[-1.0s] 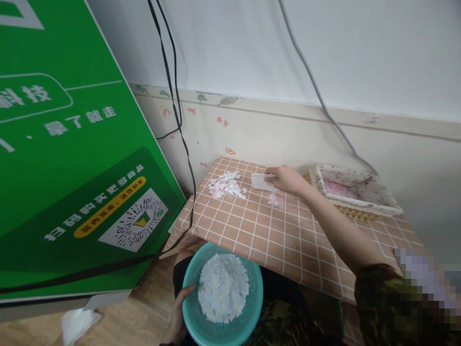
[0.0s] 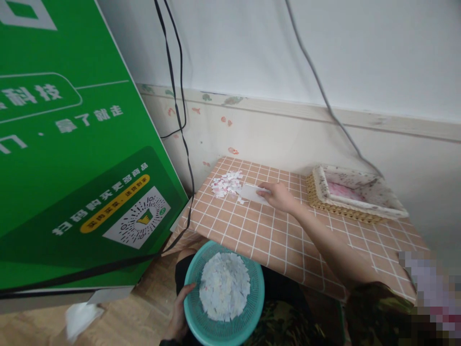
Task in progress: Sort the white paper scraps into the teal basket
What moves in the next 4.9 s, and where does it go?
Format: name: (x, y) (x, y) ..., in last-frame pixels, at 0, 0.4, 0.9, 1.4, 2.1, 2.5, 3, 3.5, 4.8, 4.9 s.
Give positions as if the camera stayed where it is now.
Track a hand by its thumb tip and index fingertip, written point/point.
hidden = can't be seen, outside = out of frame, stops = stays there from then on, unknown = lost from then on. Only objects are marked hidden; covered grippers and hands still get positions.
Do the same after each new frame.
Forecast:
white scraper card: (253, 193) (254, 186) (257, 188) (260, 182) (258, 187) (263, 193) (259, 193) (260, 193) (262, 195) (263, 195)
right hand: (261, 191)/(258, 191) (260, 182)/(257, 181) (261, 182)/(260, 184) (264, 179)/(262, 178) (263, 183)/(261, 182) (271, 192)/(269, 190) (266, 190)/(264, 189) (267, 191)/(265, 190) (270, 198)/(267, 195) (271, 198)/(269, 195)

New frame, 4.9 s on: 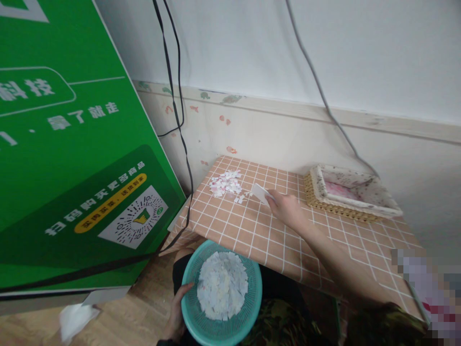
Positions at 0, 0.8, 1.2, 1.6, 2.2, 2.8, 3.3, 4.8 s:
white scraper card: (261, 194) (257, 194) (252, 197) (258, 193) (252, 201) (255, 193) (251, 195) (240, 215)
right hand: (269, 197)/(266, 195) (263, 196)/(261, 193) (260, 199)/(258, 196) (264, 196)/(264, 195) (265, 210)/(259, 206) (266, 201)/(261, 197) (260, 201)/(256, 199) (249, 217)/(243, 213)

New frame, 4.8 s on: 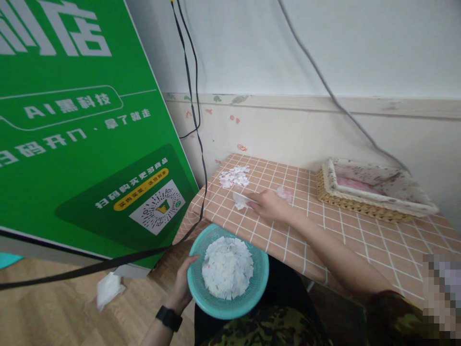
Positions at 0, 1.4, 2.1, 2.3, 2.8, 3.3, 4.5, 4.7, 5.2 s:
teal plastic basket: (228, 272) (255, 288) (252, 288) (251, 288) (250, 288) (249, 287) (246, 285) stops
white scraper card: (243, 200) (254, 184) (252, 187) (256, 190) (255, 187) (254, 184) (257, 177) (254, 178) (256, 181)
left hand: (201, 256)/(207, 256) (222, 264)/(228, 269) (221, 263)/(225, 266) (221, 263)/(227, 264) (219, 263)/(225, 265) stops
right hand: (251, 202)/(246, 199) (261, 182)/(260, 184) (259, 184)/(257, 187) (261, 187)/(259, 188) (263, 185)/(262, 187) (261, 182)/(264, 186) (265, 176)/(263, 179) (262, 177)/(259, 179) (265, 180)/(261, 182)

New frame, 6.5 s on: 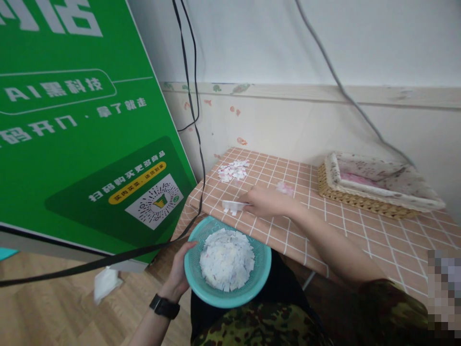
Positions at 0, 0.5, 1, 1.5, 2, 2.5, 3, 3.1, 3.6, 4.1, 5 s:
teal plastic basket: (228, 262) (227, 263) (238, 277) stops
white scraper card: (234, 206) (246, 176) (240, 175) (239, 178) (245, 179) (245, 187) (238, 198) (258, 193) (272, 179) (264, 180) (268, 179)
left hand: (199, 244)/(203, 244) (200, 245)/(205, 244) (210, 253)/(216, 255) stops
right hand: (245, 208)/(246, 212) (255, 178)/(255, 181) (248, 174)/(250, 177) (250, 178)/(251, 181) (256, 179)/(257, 181) (257, 186)/(259, 190) (243, 194)/(243, 196) (262, 190)/(261, 190) (277, 176)/(275, 169) (269, 177)/(274, 163) (275, 177)/(275, 167)

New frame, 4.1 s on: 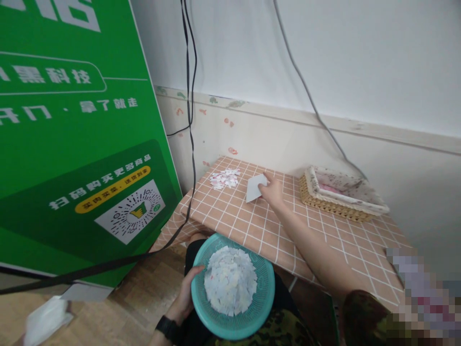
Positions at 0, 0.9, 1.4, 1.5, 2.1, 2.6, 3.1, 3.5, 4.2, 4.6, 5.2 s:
white scraper card: (256, 187) (259, 187) (283, 183) (288, 182) (268, 174) (236, 162) (241, 164) (236, 166) (235, 178) (243, 186) (247, 193)

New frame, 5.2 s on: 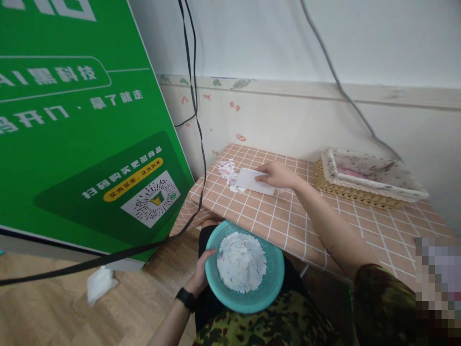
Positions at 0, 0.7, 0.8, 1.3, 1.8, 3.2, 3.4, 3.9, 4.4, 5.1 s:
white scraper card: (254, 181) (252, 181) (248, 183) (248, 183) (249, 187) (256, 192) (252, 190) (256, 190) (261, 192) (268, 188)
right hand: (260, 178)/(256, 179) (263, 178)/(256, 177) (261, 178)/(253, 178) (258, 179)/(250, 179) (258, 182)/(250, 182) (261, 188)/(262, 191) (258, 187)/(257, 190) (263, 185)/(264, 188) (267, 185)/(267, 188) (274, 182)/(274, 185)

